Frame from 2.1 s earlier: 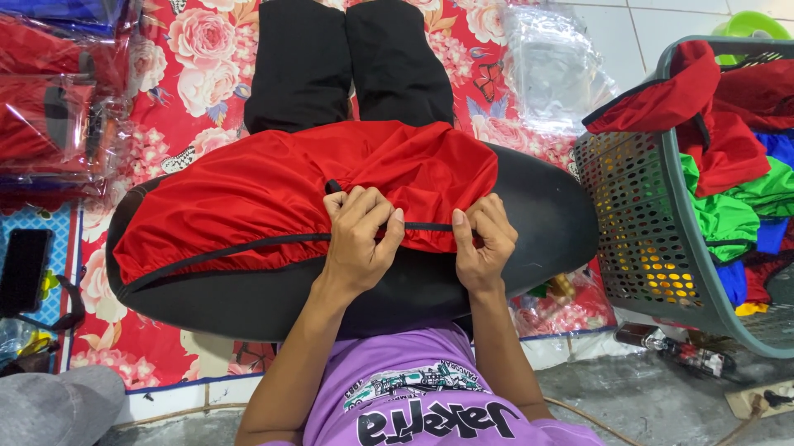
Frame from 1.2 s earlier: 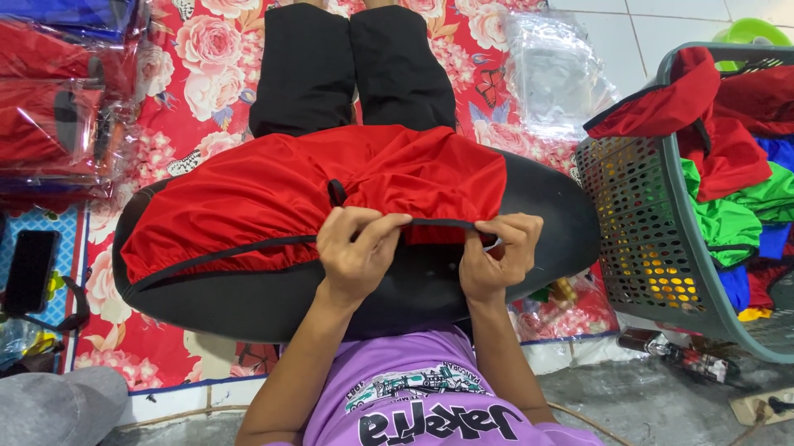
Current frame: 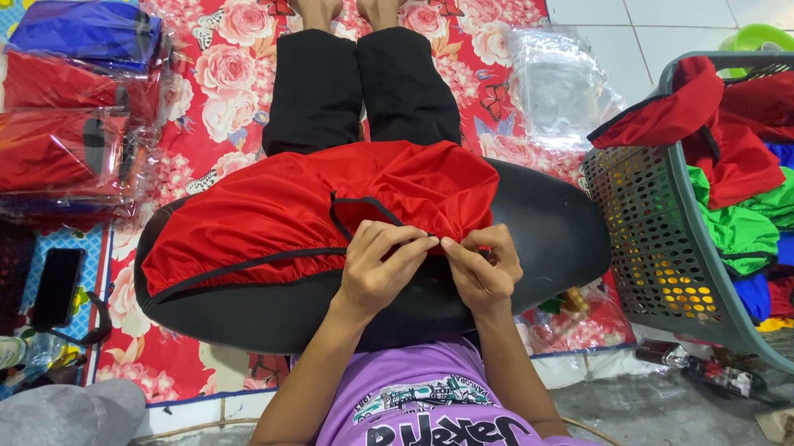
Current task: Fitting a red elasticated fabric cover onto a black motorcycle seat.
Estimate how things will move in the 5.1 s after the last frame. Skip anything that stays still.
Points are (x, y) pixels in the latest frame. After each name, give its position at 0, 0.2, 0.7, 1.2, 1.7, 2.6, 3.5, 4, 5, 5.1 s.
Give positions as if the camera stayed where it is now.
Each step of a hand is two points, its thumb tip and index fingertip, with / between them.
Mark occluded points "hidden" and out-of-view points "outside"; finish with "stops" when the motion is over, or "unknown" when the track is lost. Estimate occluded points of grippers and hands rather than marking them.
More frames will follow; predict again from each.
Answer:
left hand: (423, 228)/(435, 241) (415, 225)/(421, 235) (394, 214)/(403, 218) (400, 222)/(403, 224) (386, 225)/(395, 227) (403, 220)/(412, 215) (399, 225)/(412, 226) (428, 265)/(445, 242) (426, 235)/(434, 242) (421, 230)/(429, 240)
right hand: (452, 229)/(442, 241) (450, 227)/(441, 231) (466, 224)/(460, 224) (463, 224)/(465, 231) (465, 234)/(467, 247) (453, 221)/(453, 216) (464, 230)/(463, 226) (477, 235)/(469, 242) (464, 236)/(459, 244) (461, 234)/(456, 243)

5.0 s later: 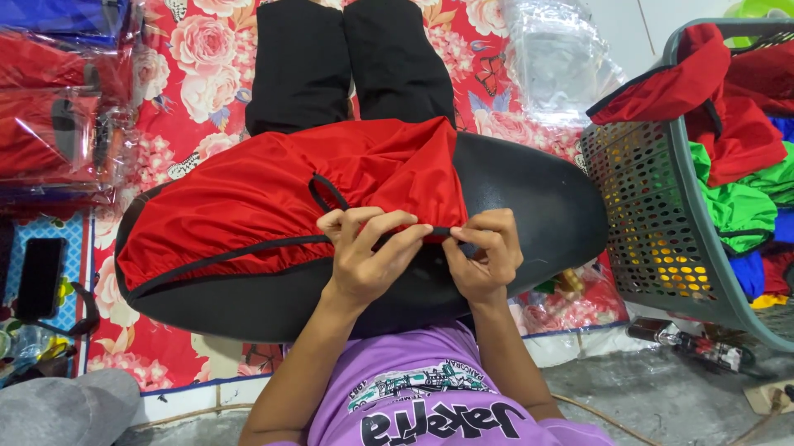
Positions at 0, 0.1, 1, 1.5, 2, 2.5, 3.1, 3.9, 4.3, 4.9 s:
red elasticated seat cover: (305, 192) (304, 191) (365, 208) (407, 228) (411, 228) (416, 224) (411, 231) (388, 236) (383, 238) (413, 221)
left hand: (419, 219)/(428, 227) (414, 214)/(422, 225) (419, 236)/(418, 255) (378, 230)/(380, 249) (365, 224)/(369, 238) (367, 223)/(371, 235) (341, 256)/(346, 270) (289, 226)/(297, 248) (297, 263)/(307, 265) (374, 246)/(383, 238)
right hand: (459, 218)/(454, 228) (456, 217)/(451, 226) (509, 213)/(524, 218) (459, 232)/(465, 237) (494, 224)/(494, 231) (496, 223)/(502, 229) (408, 266)/(404, 268) (401, 238)/(395, 252) (422, 240)/(425, 246) (439, 221)/(438, 244)

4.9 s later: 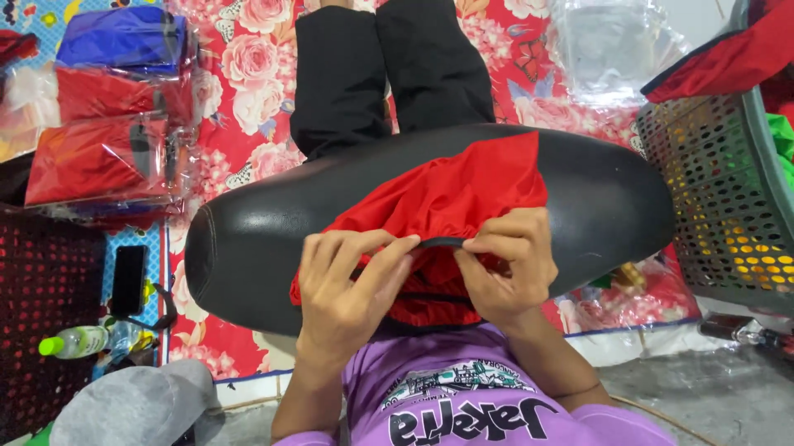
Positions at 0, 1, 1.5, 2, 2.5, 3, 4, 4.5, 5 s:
red elasticated seat cover: (440, 221) (418, 227) (416, 222) (417, 223) (413, 225) (413, 225) (425, 231) (418, 227) (409, 216)
left hand: (402, 246)/(410, 238) (326, 251)/(326, 271) (357, 233)/(362, 249) (332, 225)/(339, 242) (332, 222)/(339, 239) (327, 224)/(337, 239) (355, 218)/(364, 236) (372, 232)/(370, 229) (405, 232)/(414, 231)
right hand: (468, 219)/(467, 242) (489, 213)/(473, 219) (464, 221)/(468, 230) (506, 201)/(506, 213) (497, 197)/(495, 208) (516, 196)/(517, 205) (499, 192)/(491, 220) (458, 218)/(460, 209) (452, 224)/(452, 231)

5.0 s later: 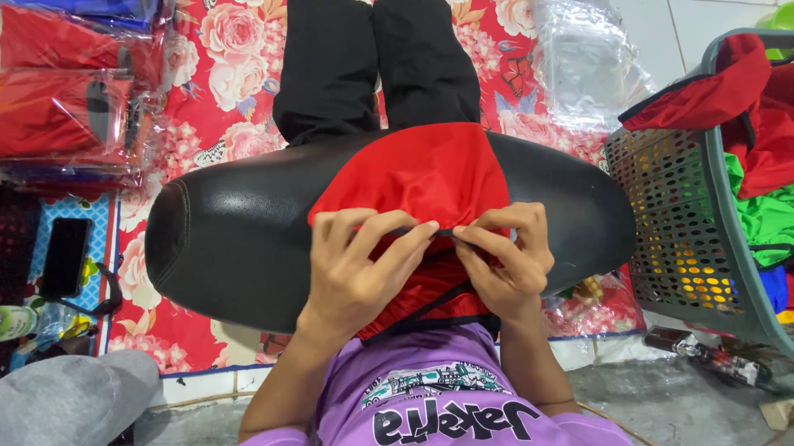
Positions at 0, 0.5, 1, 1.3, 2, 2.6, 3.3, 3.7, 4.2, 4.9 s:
red elasticated seat cover: (418, 211) (416, 213) (427, 213) (420, 213) (401, 215) (393, 221) (393, 220) (393, 220) (394, 219) (403, 222)
left hand: (415, 226)/(426, 226) (410, 207)/(414, 221) (385, 230)/(389, 243) (368, 200)/(370, 217) (375, 198)/(378, 210) (374, 201)/(378, 218) (375, 202)/(378, 214) (374, 202)/(380, 213) (377, 204)/(381, 210) (360, 201)/(363, 226)
right hand: (457, 223)/(459, 229) (490, 219)/(482, 220) (538, 208)/(539, 219) (525, 183)/(525, 191) (441, 193)/(418, 191) (421, 194)/(412, 189) (425, 192)/(419, 188) (424, 191)/(424, 187) (422, 212)/(420, 196) (437, 187)/(440, 226)

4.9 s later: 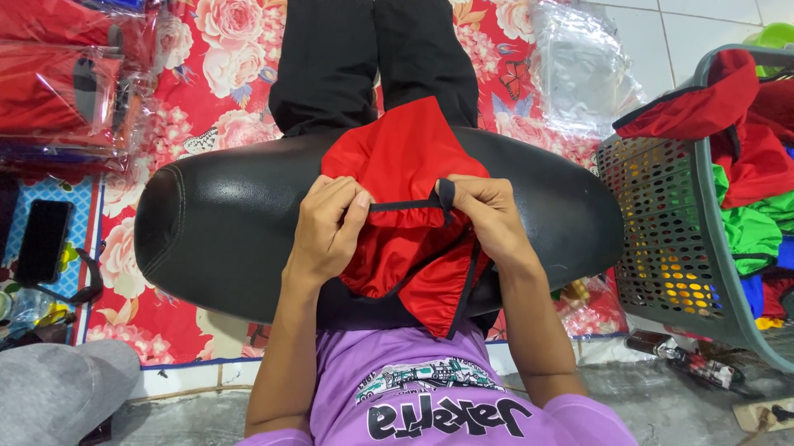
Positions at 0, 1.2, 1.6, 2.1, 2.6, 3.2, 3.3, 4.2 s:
red elasticated seat cover: (407, 217) (413, 208) (401, 207) (417, 206) (431, 205) (422, 212) (421, 213) (418, 204)
left hand: (366, 193)/(367, 219) (419, 193)/(421, 193) (393, 184)/(395, 200) (397, 185)/(398, 206) (371, 185)/(385, 195) (429, 206)/(425, 211) (423, 201)/(414, 218) (392, 193)/(406, 190)
right hand: (442, 183)/(443, 222) (458, 181)/(459, 185) (497, 169)/(492, 174) (529, 173)/(527, 175) (554, 175)/(548, 179) (483, 207)/(477, 203) (491, 208)/(485, 217) (514, 172)/(517, 187)

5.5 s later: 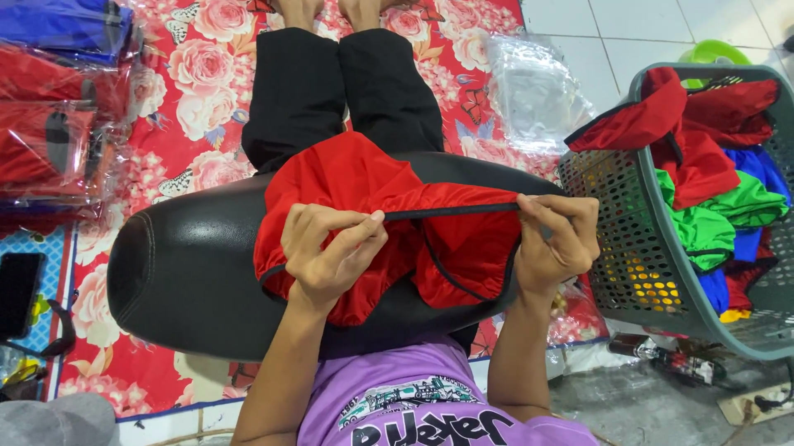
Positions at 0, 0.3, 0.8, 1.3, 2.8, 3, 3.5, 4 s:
left hand: (372, 204)/(379, 222) (379, 203)/(384, 216) (379, 212)/(386, 235) (410, 238)/(405, 238) (387, 209)/(387, 222) (379, 207)/(381, 222) (370, 188)/(372, 197) (404, 222)/(404, 221)
right hand: (516, 190)/(518, 195) (498, 195)/(503, 196) (487, 205)/(480, 237) (465, 248)/(474, 252) (495, 212)/(493, 222) (489, 205)/(486, 212) (504, 197)/(510, 192) (466, 205)/(461, 208)

